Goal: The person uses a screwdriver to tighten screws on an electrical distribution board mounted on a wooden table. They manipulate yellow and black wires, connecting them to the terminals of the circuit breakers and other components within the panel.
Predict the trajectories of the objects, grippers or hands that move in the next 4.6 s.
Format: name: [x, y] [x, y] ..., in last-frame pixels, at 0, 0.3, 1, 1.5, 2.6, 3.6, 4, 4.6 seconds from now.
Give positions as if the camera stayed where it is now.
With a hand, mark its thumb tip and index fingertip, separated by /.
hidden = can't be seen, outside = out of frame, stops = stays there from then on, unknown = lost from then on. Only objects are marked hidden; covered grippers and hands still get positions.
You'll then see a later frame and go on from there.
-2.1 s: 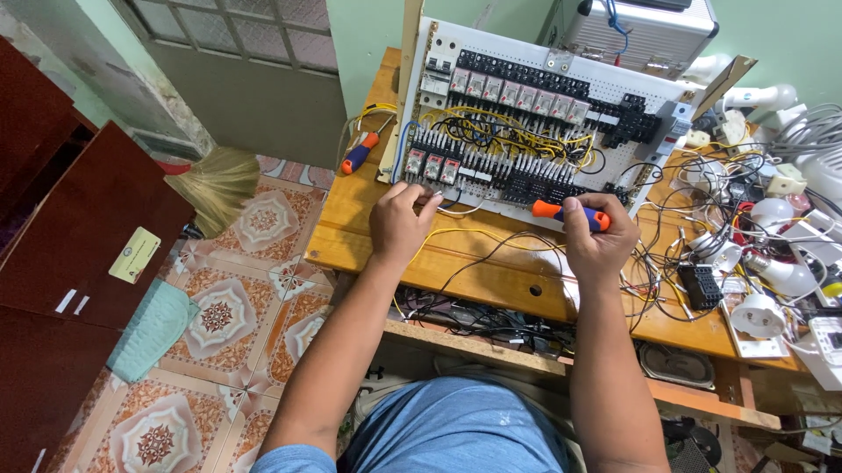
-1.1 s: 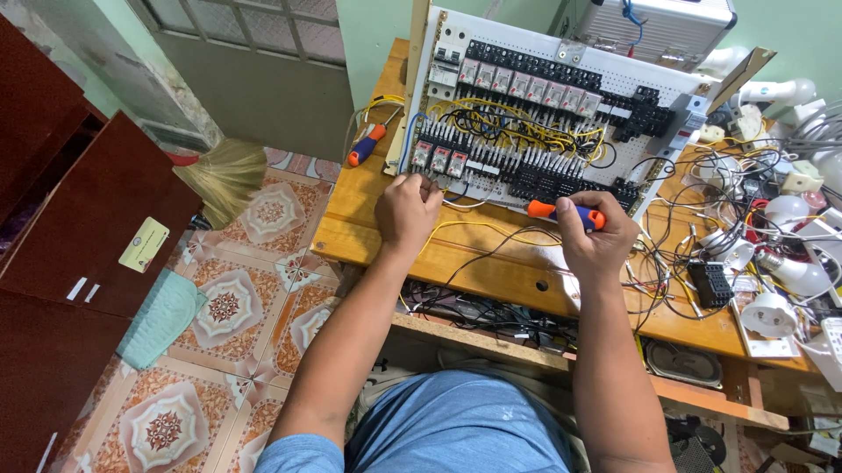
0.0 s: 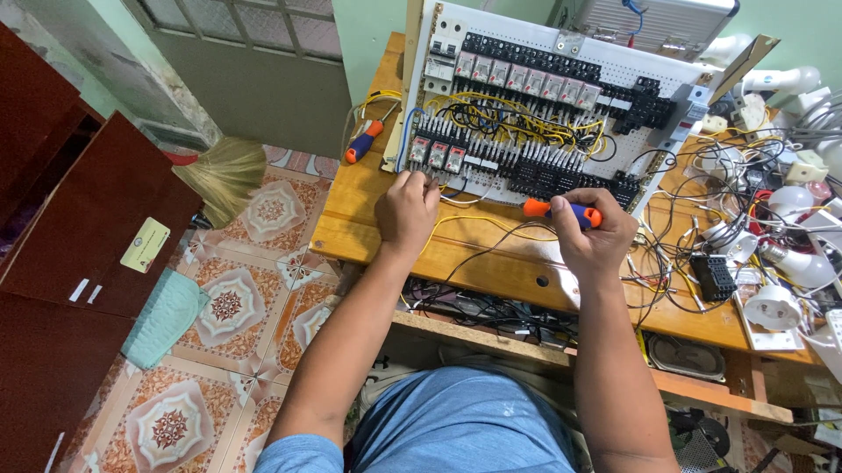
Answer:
orange and blue screwdriver: [560, 212] [557, 213] [554, 214] [550, 215] [502, 209] [437, 189] hidden hidden
right hand: [558, 200]/[563, 204] [555, 202]/[559, 205] [551, 203]/[557, 208] [547, 205]/[553, 208] [492, 211]/[501, 206] [430, 201]/[443, 199] [407, 196]/[400, 195] [408, 189]/[391, 185]

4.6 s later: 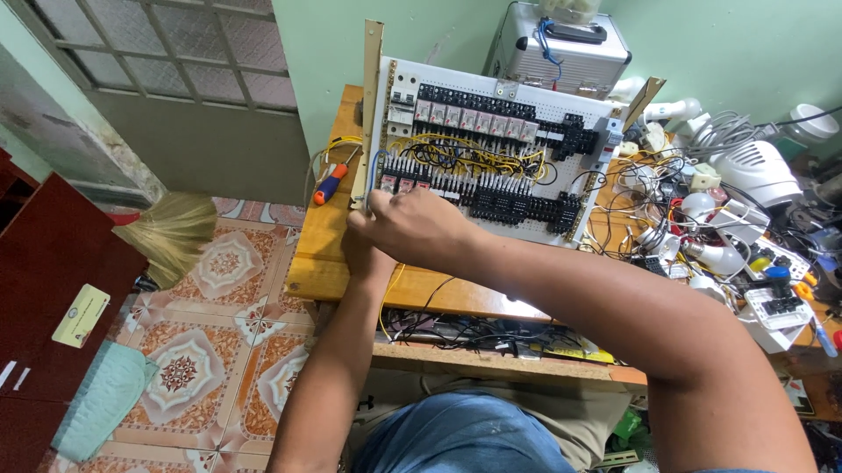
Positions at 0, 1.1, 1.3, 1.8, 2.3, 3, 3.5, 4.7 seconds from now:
right hand: [382, 220]/[365, 219] [392, 225]/[371, 213] [386, 223]/[372, 215] [382, 228]/[372, 222] [383, 228]/[400, 222] [420, 259]/[406, 227] [418, 258]/[403, 223] [406, 261]/[405, 221]

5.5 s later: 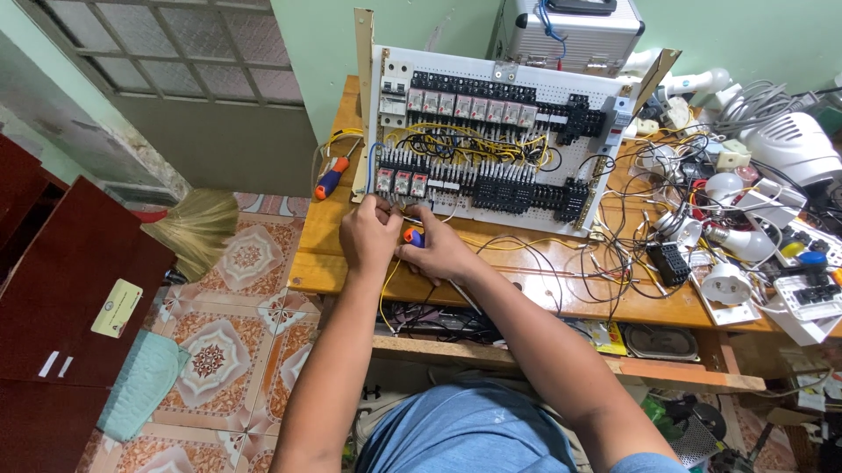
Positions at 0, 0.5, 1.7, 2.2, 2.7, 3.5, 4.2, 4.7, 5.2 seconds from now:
orange and blue screwdriver: [416, 239] [420, 239] [423, 240] [423, 243] [562, 255] [672, 270] [724, 238] [753, 230] [684, 240]
short black wire: hidden hidden hidden hidden hidden [648, 256] [690, 225] [635, 234] [565, 245]
left hand: [394, 211]/[385, 213] [397, 212]/[387, 216] [395, 211]/[387, 218] [394, 212]/[389, 215] [394, 213]/[387, 216] [406, 211]/[393, 216] [410, 208]/[396, 219] [419, 210]/[401, 220] [473, 243]/[469, 244]
right hand: [401, 253]/[402, 215] [406, 254]/[404, 219] [404, 253]/[404, 215] [405, 257]/[404, 213] [516, 261]/[506, 243] [664, 275]/[659, 256] [700, 245]/[709, 210] [736, 243]/[746, 229] [586, 255]/[574, 255]

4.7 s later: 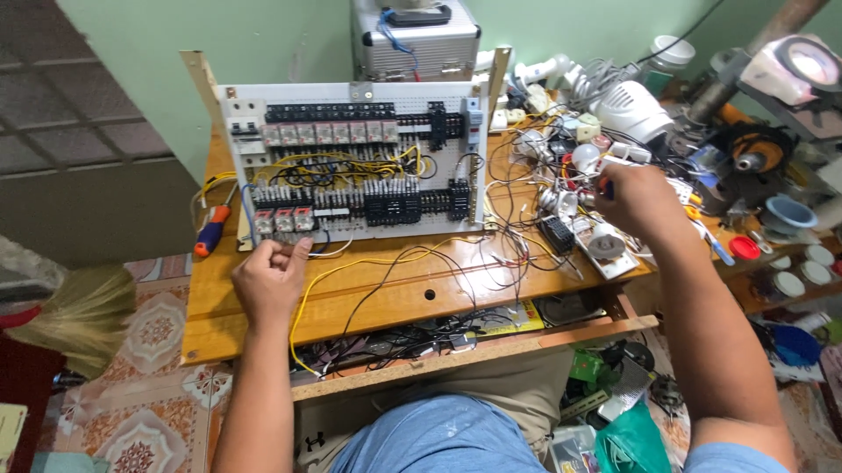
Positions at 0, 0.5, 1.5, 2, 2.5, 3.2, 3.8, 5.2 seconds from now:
orange and blue screwdriver: [606, 189] [552, 212] [396, 276] [401, 270] [411, 269] [410, 270] [405, 277] [405, 288]
short black wire: [510, 216] [445, 244] [370, 307] [348, 303] [300, 254] [297, 251] [298, 247] [304, 246]
left hand: [308, 241]/[291, 256] [360, 264]/[357, 265] [365, 300]/[363, 295] [356, 290]/[356, 295] [296, 259]/[296, 259] [296, 254]/[295, 255] stops
right hand: [597, 203]/[601, 189] [465, 249]/[454, 252] [361, 285]/[363, 287] [370, 279]/[368, 278] [379, 272]/[379, 272] [381, 273]/[382, 272] [377, 285]/[375, 279] [379, 302]/[376, 297]

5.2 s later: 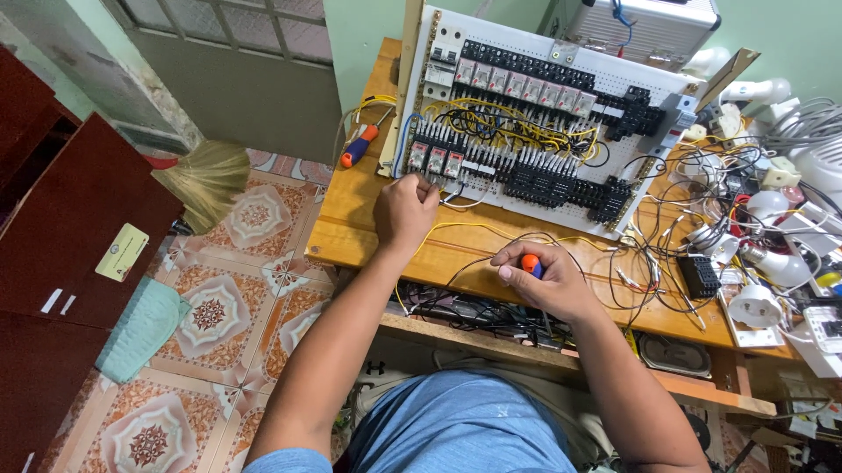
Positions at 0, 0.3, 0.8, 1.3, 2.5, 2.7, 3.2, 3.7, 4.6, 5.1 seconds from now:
orange and blue screwdriver: [533, 268] [533, 269] [532, 270] [531, 270] [528, 273] [528, 274] [526, 275] [525, 275] [472, 225] hidden
right hand: [502, 271]/[498, 265] [501, 272]/[499, 265] [498, 274]/[496, 266] [498, 276]/[496, 268] [493, 275]/[492, 266] [492, 275]/[492, 267] [492, 278]/[490, 269] [493, 282]/[489, 272] [449, 224]/[467, 231] [426, 217]/[417, 215]

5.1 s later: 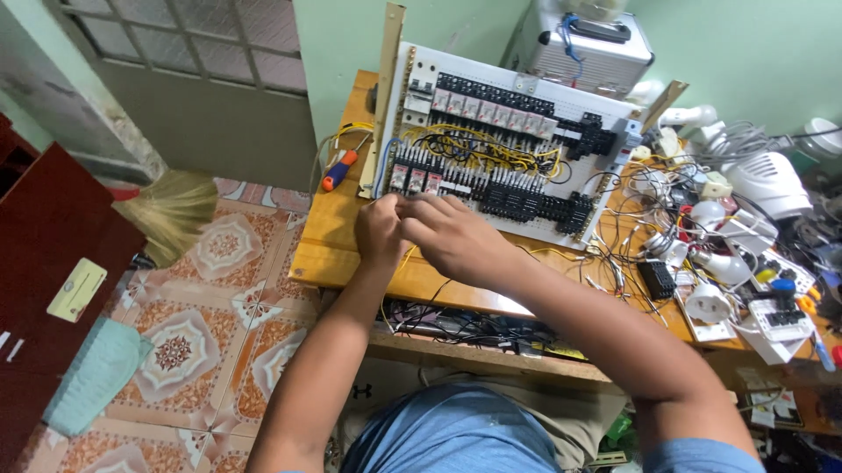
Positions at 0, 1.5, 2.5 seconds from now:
right hand: [413, 233]/[404, 231] [400, 212]/[391, 200] [438, 200]/[448, 221]

